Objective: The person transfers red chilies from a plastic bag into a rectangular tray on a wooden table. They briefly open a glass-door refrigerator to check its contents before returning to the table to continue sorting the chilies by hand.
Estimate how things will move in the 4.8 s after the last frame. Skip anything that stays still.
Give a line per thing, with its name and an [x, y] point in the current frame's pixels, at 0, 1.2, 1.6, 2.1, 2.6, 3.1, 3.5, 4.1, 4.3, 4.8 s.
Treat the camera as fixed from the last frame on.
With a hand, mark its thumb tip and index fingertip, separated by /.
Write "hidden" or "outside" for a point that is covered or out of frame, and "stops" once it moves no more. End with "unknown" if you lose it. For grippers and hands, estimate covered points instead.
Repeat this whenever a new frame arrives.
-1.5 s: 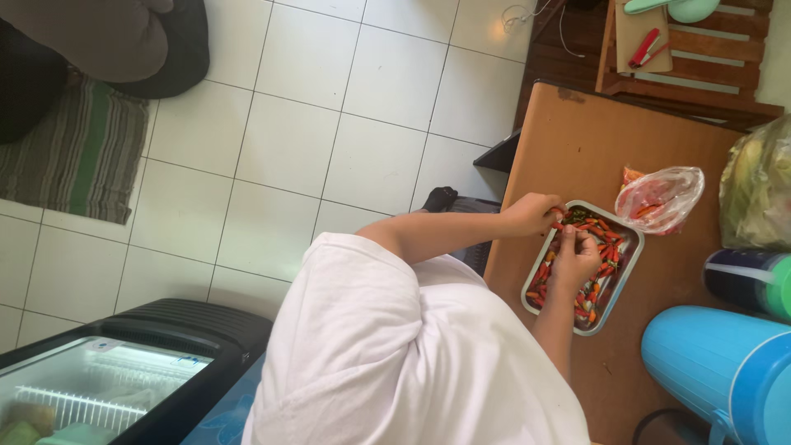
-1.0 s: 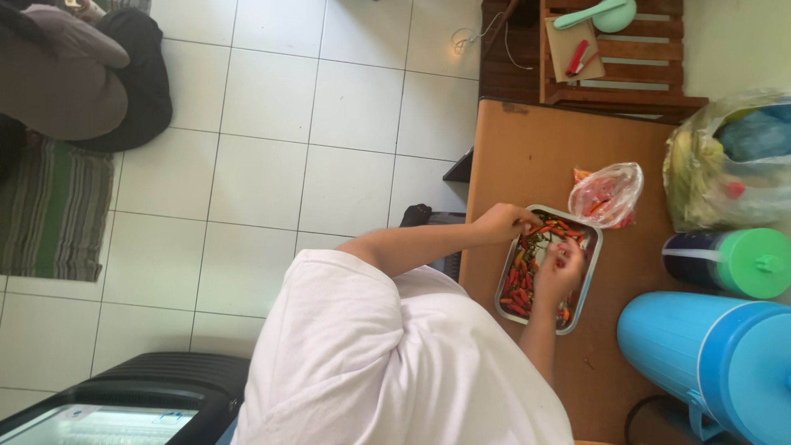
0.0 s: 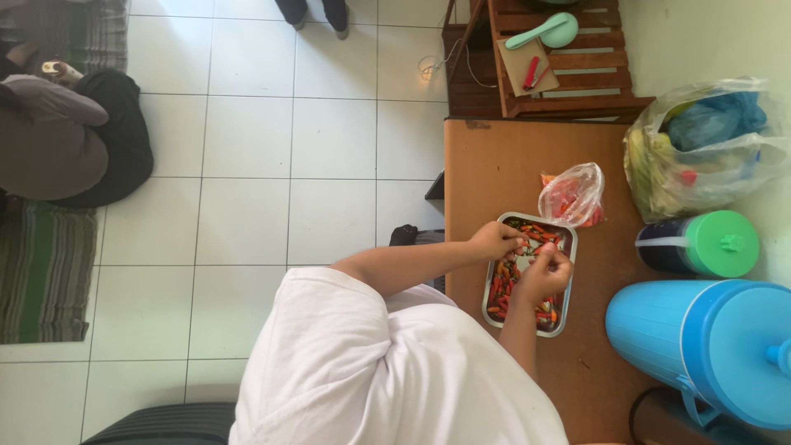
clear plastic bag of chilies: [572, 197] [572, 197] [572, 197] [588, 177] [592, 156] [600, 158] stops
red chili: hidden [583, 199] [603, 123] hidden hidden hidden hidden hidden hidden hidden
left hand: [520, 241]/[525, 240] [578, 195]/[581, 198] [605, 123]/[607, 120] [605, 148]/[614, 147] [590, 145]/[612, 142] [580, 137]/[607, 134] [589, 197]/[604, 196] [583, 223]/[579, 227] [595, 215]/[595, 222] [611, 142]/[629, 147]
right hand: [550, 244]/[547, 251] [583, 207]/[575, 215] [613, 197]/[606, 191] [608, 178]/[602, 190] [611, 203]/[604, 204] [551, 194]/[561, 195] [577, 211]/[584, 215] [581, 234]/[571, 241] [605, 232]/[593, 239] [571, 250]/[566, 246]

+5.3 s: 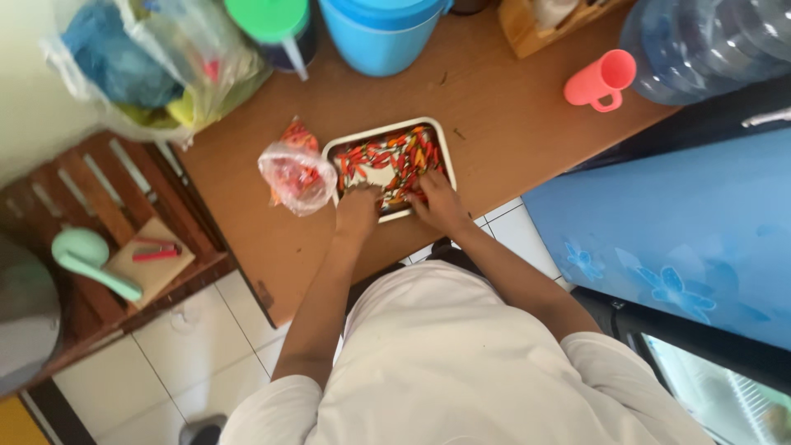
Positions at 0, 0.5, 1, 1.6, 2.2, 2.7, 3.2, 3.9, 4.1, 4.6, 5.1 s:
rectangular metal tray of chilies: [389, 169] [387, 176] [436, 157] [459, 150] stops
red chili: hidden hidden hidden [463, 164] [462, 149] [454, 150] [338, 149] hidden hidden hidden hidden
left hand: [375, 201]/[378, 198] [375, 204]/[387, 197] [406, 188]/[423, 177] [462, 171]/[465, 152] [455, 143]/[454, 144] [446, 137]/[448, 137] [337, 152]/[338, 138] [385, 161]/[392, 146] [392, 168]/[400, 153] [404, 164]/[413, 154] [445, 163]/[453, 155]
right hand: [407, 197]/[417, 187] [433, 214]/[441, 203] [477, 200]/[488, 191] [468, 169]/[470, 169] [470, 157]/[473, 166] [463, 160]/[464, 168] [447, 160]/[439, 164] [426, 151]/[420, 134] [418, 157]/[417, 143] [430, 168]/[427, 150] [458, 153]/[461, 147]

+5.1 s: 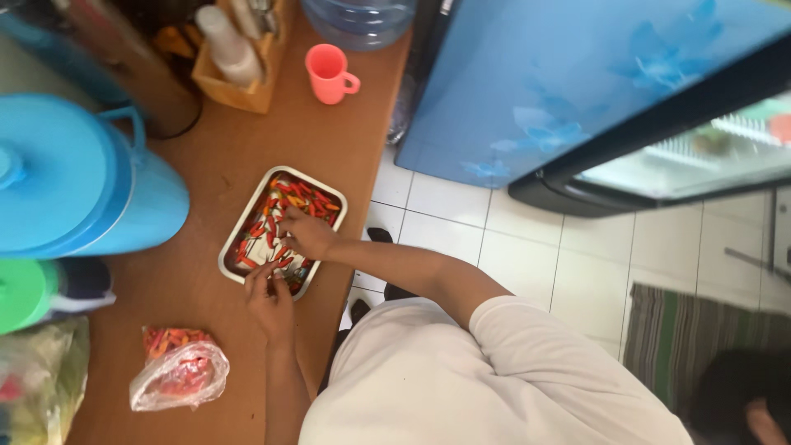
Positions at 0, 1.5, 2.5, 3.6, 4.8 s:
left hand: [276, 274]/[274, 262] [305, 267]/[314, 271] [171, 378]/[148, 380] [265, 298]/[257, 286] [427, 240]/[425, 242]
right hand: [285, 245]/[283, 238] [302, 258]/[306, 254] [284, 284]/[289, 276] [294, 245]/[282, 247] [430, 243]/[434, 239]

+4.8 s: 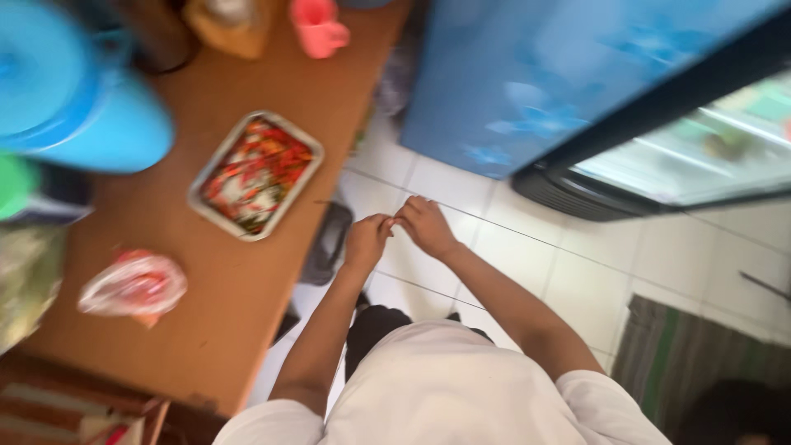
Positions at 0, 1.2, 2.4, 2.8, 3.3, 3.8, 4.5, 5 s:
clear plastic bag of chilies: [134, 286] [134, 286] [123, 272] [110, 285] [113, 274] stops
red chili: [392, 222] [206, 289] hidden hidden hidden hidden hidden hidden
orange chili: hidden hidden hidden hidden hidden hidden [231, 220] [180, 261]
left hand: [393, 219]/[392, 222] [207, 286]/[198, 288] [151, 271]/[114, 270] [151, 263]/[126, 256] [168, 255]/[158, 247] [212, 228]/[205, 220] [231, 225]/[234, 222] [182, 263]/[195, 260]
right hand: [395, 222]/[400, 219] [357, 228]/[360, 226] [255, 186]/[235, 175] [234, 183]/[214, 180] [239, 179]/[219, 173] [201, 214]/[194, 213] [232, 217]/[241, 218] [187, 229]/[197, 237]

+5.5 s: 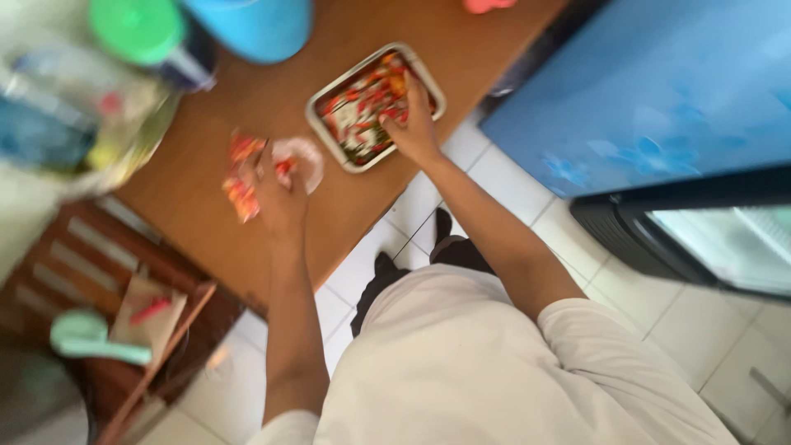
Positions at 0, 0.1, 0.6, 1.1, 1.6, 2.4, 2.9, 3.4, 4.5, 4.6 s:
blue floral refrigerator door: [643, 105] [643, 105] outside outside [721, 215] [751, 248] [684, 148] [687, 54] [728, 70] [728, 70]
black-framed glass refrigerator door: [723, 241] [723, 241] [723, 241] [723, 241] [723, 241] [723, 241] [723, 241] [723, 241] outside outside
left hand: [290, 160]/[277, 137] [318, 153]/[304, 127] [454, 120]/[460, 97] [496, 119]/[506, 99] [517, 182]/[533, 168] [621, 251]/[641, 221] [659, 204]/[641, 160] [664, 131]/[623, 89] outside outside
right hand: [383, 117]/[407, 72] [434, 109]/[454, 72] outside outside [749, 234]/[786, 228] outside [742, 279]/outside [769, 247]/outside outside outside

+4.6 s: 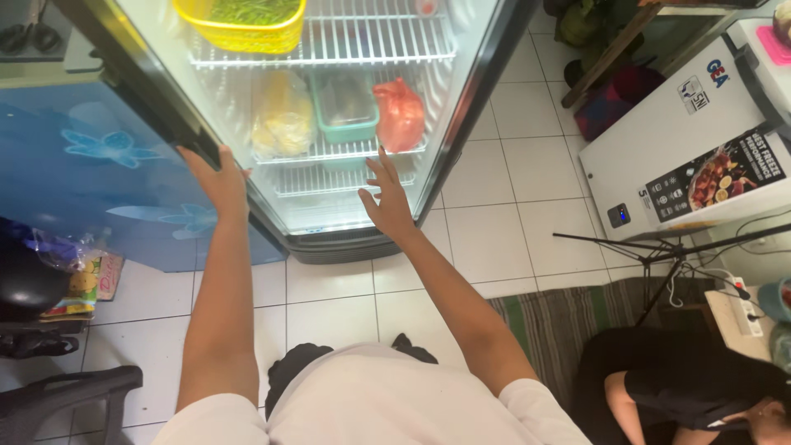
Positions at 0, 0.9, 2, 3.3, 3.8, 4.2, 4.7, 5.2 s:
black-framed glass refrigerator door: [334, 105] [342, 103] [339, 89] [358, 119] [395, 161] [415, 164] [430, 174] [471, 186]
left hand: [230, 152]/[180, 146] [233, 146]/[199, 131] [225, 146]/[207, 135] [287, 198]/[259, 182] [369, 232]/[332, 220] [390, 275]/[369, 251] [379, 275]/[378, 251] [412, 285]/[412, 265]
right hand: [361, 192]/[367, 160] [404, 159]/[399, 143] [402, 143]/[400, 131] [365, 193]/[367, 168] [356, 248]/[382, 204] [373, 265]/[420, 210] [379, 296]/[401, 294] [392, 292]/[395, 287]

